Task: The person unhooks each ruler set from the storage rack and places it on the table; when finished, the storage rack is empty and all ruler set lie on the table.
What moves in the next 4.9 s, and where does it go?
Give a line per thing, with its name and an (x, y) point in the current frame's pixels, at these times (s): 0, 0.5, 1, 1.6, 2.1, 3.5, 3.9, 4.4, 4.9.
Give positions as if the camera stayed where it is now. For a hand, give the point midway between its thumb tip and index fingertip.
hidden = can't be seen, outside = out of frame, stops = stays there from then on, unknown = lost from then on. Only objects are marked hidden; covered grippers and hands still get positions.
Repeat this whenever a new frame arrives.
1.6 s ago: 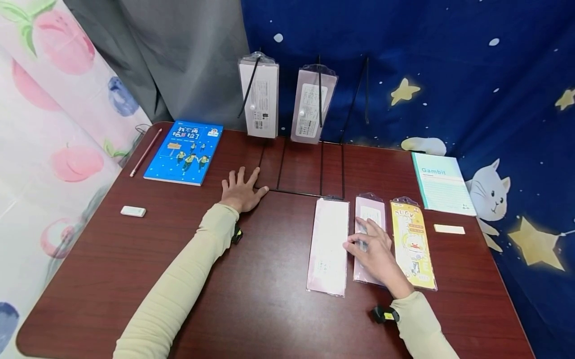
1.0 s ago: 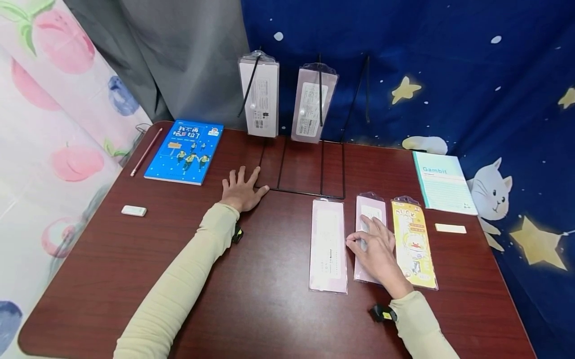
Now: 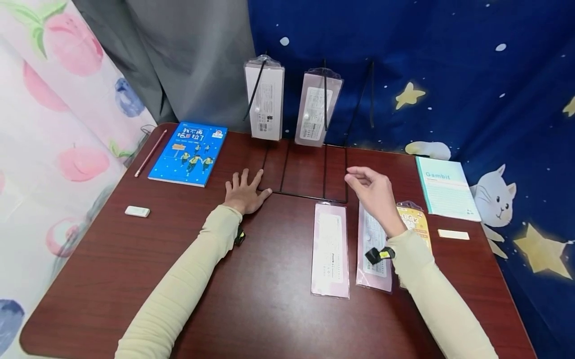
lavender ruler set: (317, 108) (317, 108) (317, 108) (317, 109) (316, 110) (312, 132) (312, 139) (311, 149) (311, 161)
right hand: (343, 174) (334, 149) (330, 128) (326, 115) (323, 116) (320, 135) (321, 142) (320, 152) (321, 164)

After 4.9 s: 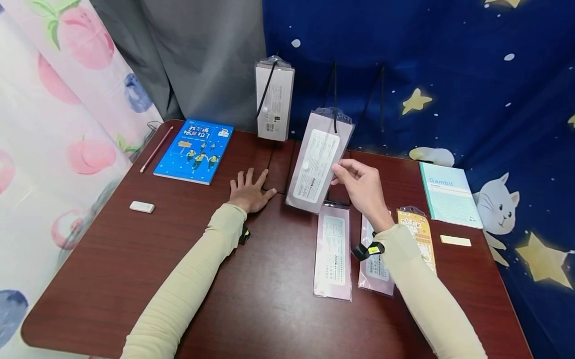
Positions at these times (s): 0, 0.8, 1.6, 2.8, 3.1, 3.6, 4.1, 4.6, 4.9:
lavender ruler set: (319, 163) (318, 183) (298, 221) (289, 246) stops
right hand: (328, 166) (328, 188) (309, 222) (300, 240) (302, 240) (334, 198) (334, 188) stops

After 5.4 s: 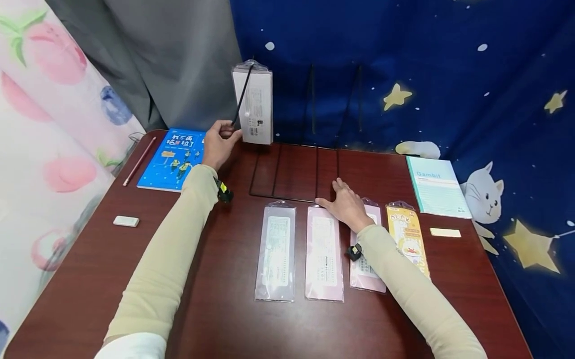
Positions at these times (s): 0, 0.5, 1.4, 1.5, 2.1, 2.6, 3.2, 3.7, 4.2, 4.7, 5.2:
white ruler set: (254, 106) (254, 106) (255, 106) (255, 106) (259, 106) (258, 116) (254, 128) (251, 138) (249, 148) (244, 159) (242, 169)
left hand: (232, 127) (236, 121) (239, 117) (240, 118) (248, 120) (244, 126) (238, 136) (235, 145) (234, 156) (227, 166) (224, 176)

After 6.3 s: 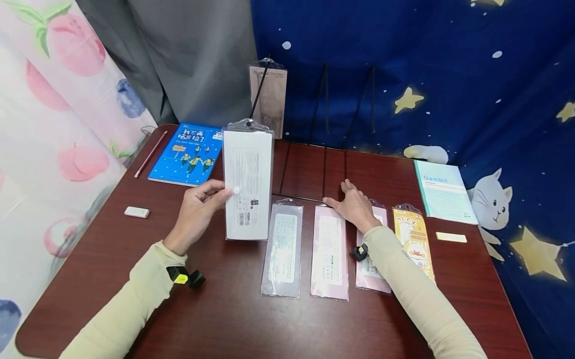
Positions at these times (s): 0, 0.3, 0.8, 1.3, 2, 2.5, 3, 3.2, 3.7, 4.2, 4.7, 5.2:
white ruler set: (248, 183) (246, 198) (242, 223) (242, 230) (242, 239) stops
left hand: (226, 190) (225, 202) (224, 221) (225, 226) (225, 235) (222, 239) (222, 223) (234, 208) (249, 167) (249, 138) (250, 115) (252, 107)

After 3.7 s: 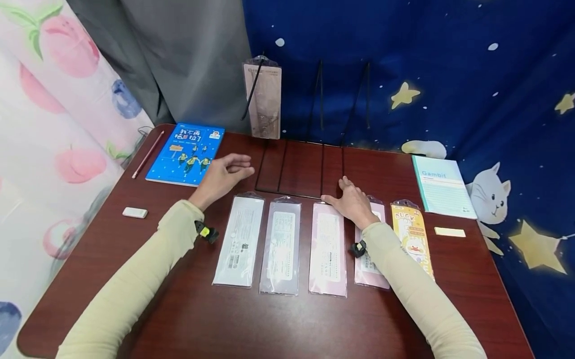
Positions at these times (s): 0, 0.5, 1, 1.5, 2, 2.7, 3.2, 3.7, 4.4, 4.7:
beige ruler set: (263, 100) (263, 100) (264, 101) (264, 99) (264, 101) (263, 111) (263, 119) (261, 129) (257, 143) (255, 150)
left hand: (246, 165) (245, 137) (245, 114) (247, 106) (251, 113) (249, 120) (248, 129) (246, 138) (243, 152) (239, 160)

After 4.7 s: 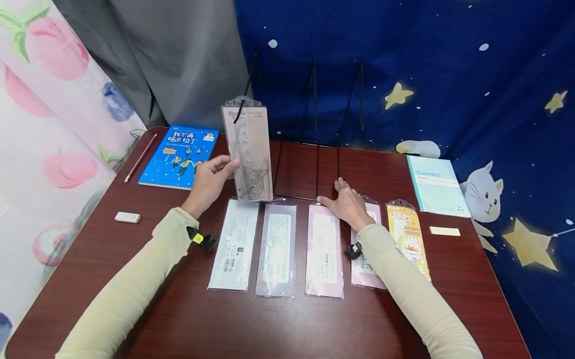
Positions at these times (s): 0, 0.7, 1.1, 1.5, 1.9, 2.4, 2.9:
beige ruler set: (249, 152) (242, 171) (239, 178) (219, 189) (189, 221) (186, 237) (186, 240)
left hand: (234, 162) (226, 182) (220, 189) (200, 196) (169, 223) (170, 235) (168, 240)

